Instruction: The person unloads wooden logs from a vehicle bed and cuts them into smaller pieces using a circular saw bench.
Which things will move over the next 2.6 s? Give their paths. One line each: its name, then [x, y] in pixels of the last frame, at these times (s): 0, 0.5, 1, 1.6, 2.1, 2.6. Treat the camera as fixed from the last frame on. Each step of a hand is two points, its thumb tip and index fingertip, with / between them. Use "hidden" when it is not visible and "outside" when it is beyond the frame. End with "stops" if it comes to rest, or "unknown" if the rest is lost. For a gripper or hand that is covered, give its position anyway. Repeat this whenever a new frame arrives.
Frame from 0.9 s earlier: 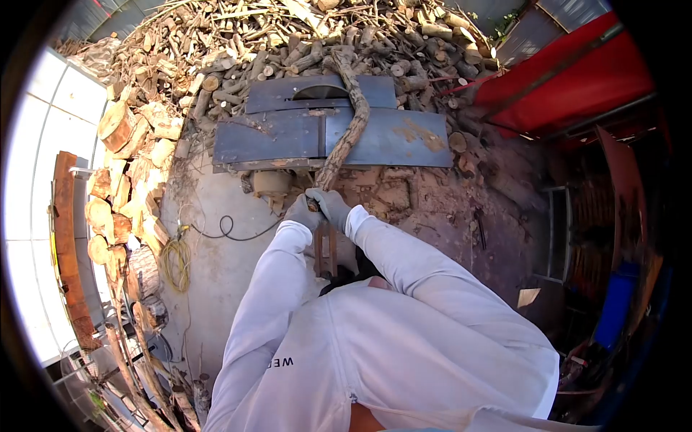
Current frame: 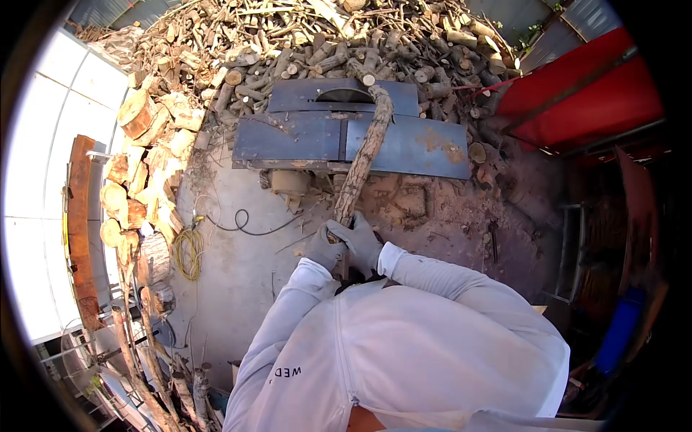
crooked bark-covered log: [365, 154] [406, 142] [401, 131] [378, 115] [340, 141] [419, 143]
left hand: [348, 242]/[335, 226] [409, 199]/[410, 194] [408, 196]/[410, 189] [315, 308]/[303, 304] [324, 331]/[314, 327] [323, 328]/[314, 325]
right hand: [333, 224]/[337, 217] [410, 188]/[405, 183] [404, 177]/[399, 180] [370, 160]/[382, 163] [356, 168]/[365, 161] [432, 182]/[441, 170]

